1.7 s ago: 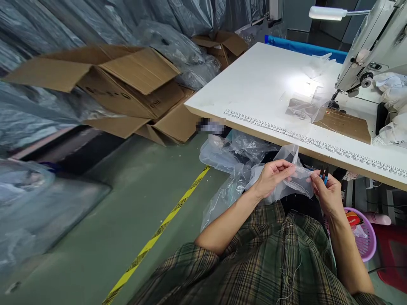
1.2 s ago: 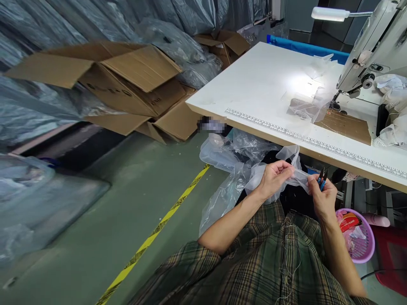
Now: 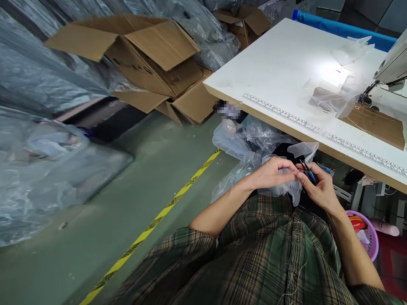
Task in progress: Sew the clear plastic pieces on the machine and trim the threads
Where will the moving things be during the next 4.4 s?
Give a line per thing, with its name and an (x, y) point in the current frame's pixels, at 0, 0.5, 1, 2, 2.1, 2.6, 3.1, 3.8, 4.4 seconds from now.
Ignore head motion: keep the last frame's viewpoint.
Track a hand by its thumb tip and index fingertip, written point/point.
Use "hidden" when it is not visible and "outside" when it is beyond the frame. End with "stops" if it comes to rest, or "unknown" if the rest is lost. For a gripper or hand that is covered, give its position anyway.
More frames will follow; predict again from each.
blue-handled thread snips: (308, 172) (306, 179) (303, 179) (320, 181) (312, 196) (302, 179) (299, 176) (303, 184) (311, 158)
translucent plastic piece: (288, 186) (287, 189) (286, 189) (276, 183) (276, 183) hidden hidden hidden hidden
translucent plastic piece: (303, 151) (303, 151) (303, 151) (305, 165) (294, 183) (277, 190) (273, 190) (278, 181) (276, 182)
translucent plastic piece: hidden hidden hidden hidden (303, 144) (291, 145) (291, 145) (291, 145) (301, 149)
left hand: (299, 175)/(297, 178) (299, 179)/(297, 181) (297, 179)/(296, 182) (296, 163)/(301, 152) (303, 169)/(310, 160) (295, 179)/(291, 179) (292, 177)/(289, 180) (289, 173)/(289, 170) (299, 144)/(295, 141)
right hand: (297, 172)/(295, 170) (311, 176)/(300, 185) (301, 177)/(300, 187) (308, 174)/(306, 175) (299, 187)/(297, 190) (306, 175)/(297, 187) (299, 173)/(293, 184) (290, 178)/(296, 181) (303, 154)/(312, 149)

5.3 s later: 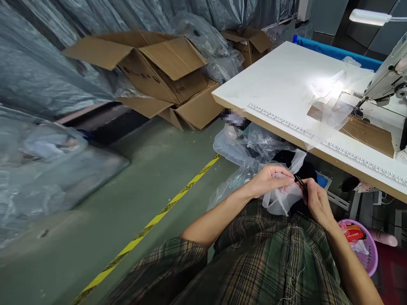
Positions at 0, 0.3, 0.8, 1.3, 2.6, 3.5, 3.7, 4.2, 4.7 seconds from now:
blue-handled thread snips: (301, 185) (297, 182) (295, 182) (303, 184) (311, 185) (306, 187) (304, 187) (302, 187) (311, 204)
translucent plastic piece: (282, 197) (281, 194) (278, 191) (283, 190) (283, 192) (289, 192) (288, 192) (285, 193) (286, 206)
left hand: (299, 183)/(293, 181) (294, 184)/(291, 183) (292, 181)/(289, 184) (290, 175)/(287, 178) (300, 184)/(299, 184) (300, 186)/(296, 186) (301, 187)/(296, 187) (298, 189)/(296, 190) (293, 216)/(296, 196)
right hand: (304, 180)/(299, 192) (297, 178)/(299, 195) (295, 178)/(293, 192) (302, 179)/(294, 190) (297, 183)/(300, 188) (306, 186)/(298, 196) (304, 187)/(299, 194) (301, 187)/(300, 197) (293, 208)/(301, 211)

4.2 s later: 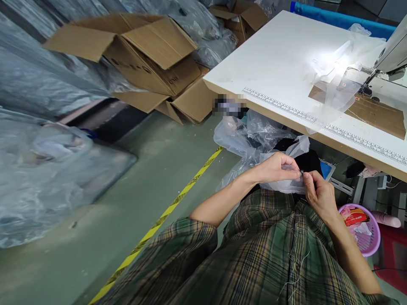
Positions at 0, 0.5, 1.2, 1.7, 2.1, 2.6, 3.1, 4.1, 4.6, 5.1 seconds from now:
blue-handled thread snips: (305, 175) (315, 191) (303, 175) (315, 157) (311, 177) (305, 165) (300, 167) (317, 167) (315, 172) (315, 173)
translucent plastic piece: (286, 180) (287, 194) (271, 171) (273, 174) (273, 174) hidden hidden hidden hidden hidden
translucent plastic piece: (300, 147) (300, 147) (300, 147) (300, 147) (293, 167) (281, 179) (279, 177) (301, 181) (291, 177) (288, 180)
translucent plastic piece: hidden hidden hidden hidden (311, 135) (300, 144) stops
left hand: (300, 176)/(298, 178) (296, 203)/(299, 183) (274, 170)/(276, 157) (282, 144)/(285, 140) (304, 158)/(311, 154) (299, 168)/(296, 168) (295, 166)/(293, 168) (307, 177)/(308, 164) (305, 167)/(302, 168) (304, 175)/(303, 169)
right hand: (304, 174)/(302, 185) (296, 196)/(304, 198) (291, 175)/(296, 181) (301, 154)/(304, 153) (294, 172)/(295, 178) (309, 161)/(300, 174) (300, 161)/(300, 176) (305, 168)/(302, 169) (301, 171)/(300, 173) (300, 171)/(301, 177)

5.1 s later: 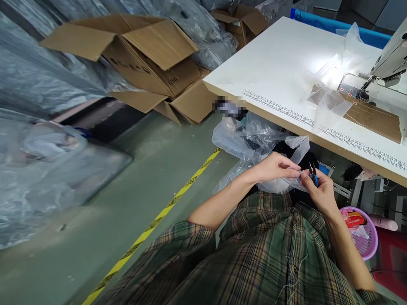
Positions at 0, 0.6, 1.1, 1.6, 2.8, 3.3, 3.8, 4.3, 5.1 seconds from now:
blue-handled thread snips: (314, 175) (312, 177) (305, 177) (304, 176) (305, 175) (303, 173) (323, 191) (301, 183) (308, 163)
translucent plastic piece: (286, 182) (284, 182) (287, 182) (287, 184) (286, 181) (287, 182) (305, 204) (275, 174) (278, 175)
left hand: (302, 177)/(302, 172) (300, 177)/(297, 175) (304, 177)/(297, 178) (306, 179)/(297, 180) (300, 169)/(294, 170) (301, 169)/(295, 171) (285, 201)/(289, 196) (279, 155)/(276, 148) (282, 153)/(284, 146)
right hand: (299, 173)/(300, 179) (301, 174)/(300, 185) (305, 175)/(303, 190) (309, 172)/(304, 189) (307, 171)/(307, 189) (308, 170)/(302, 184) (309, 193)/(309, 198) (290, 180)/(294, 185) (294, 155)/(291, 159)

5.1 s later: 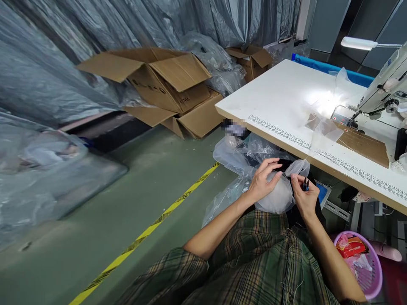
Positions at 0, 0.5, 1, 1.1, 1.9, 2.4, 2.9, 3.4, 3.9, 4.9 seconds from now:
blue-handled thread snips: (305, 184) (308, 225) (296, 189) (295, 188) (296, 190) (297, 194) (314, 178) (301, 202) (293, 187) (289, 189)
translucent plastic piece: (298, 169) (283, 210) (276, 201) (275, 201) (274, 202) (274, 197) (276, 199) hidden hidden hidden
translucent plastic piece: hidden (314, 168) (310, 167) (310, 167) (310, 167) (310, 167) (302, 169) (279, 201) (272, 198) (271, 200)
translucent plastic piece: hidden hidden hidden hidden hidden hidden hidden (299, 160) (285, 159) (285, 159)
left hand: (281, 173)/(283, 166) (300, 197)/(296, 200) (294, 191)/(291, 191) (294, 190)/(291, 190) (293, 189)/(289, 192) (289, 190)/(289, 191) (296, 168)/(293, 169) (293, 186)/(293, 190) (290, 187)/(287, 188) (288, 191)/(284, 194)
right hand: (292, 175)/(290, 179) (292, 219)/(297, 231) (296, 186)/(295, 200) (295, 185)/(295, 199) (298, 185)/(292, 199) (289, 191)/(291, 198) (304, 171)/(303, 176) (288, 199)/(285, 206) (295, 182)/(294, 200) (290, 187)/(291, 201)

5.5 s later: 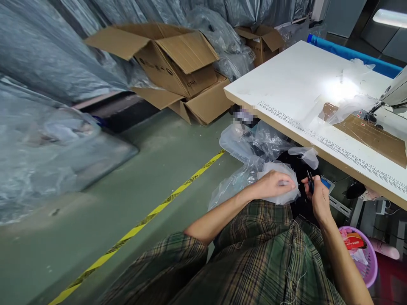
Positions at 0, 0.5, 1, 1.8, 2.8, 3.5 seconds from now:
blue-handled thread snips: (310, 183) (322, 174) (313, 173) (326, 197) (316, 186) (314, 183)
translucent plastic piece: (305, 156) (306, 157) (302, 158) (295, 188) (290, 190) (286, 190)
left hand: (293, 186)/(294, 188) (306, 164)/(301, 159) (300, 165)/(303, 165) (311, 196)/(306, 191) (315, 190)/(312, 188) (318, 192)/(309, 190)
right hand: (315, 174)/(301, 184) (312, 168)/(312, 171) (303, 168)/(302, 160) (315, 189)/(311, 196) (318, 190)/(312, 189) (314, 185)/(311, 190)

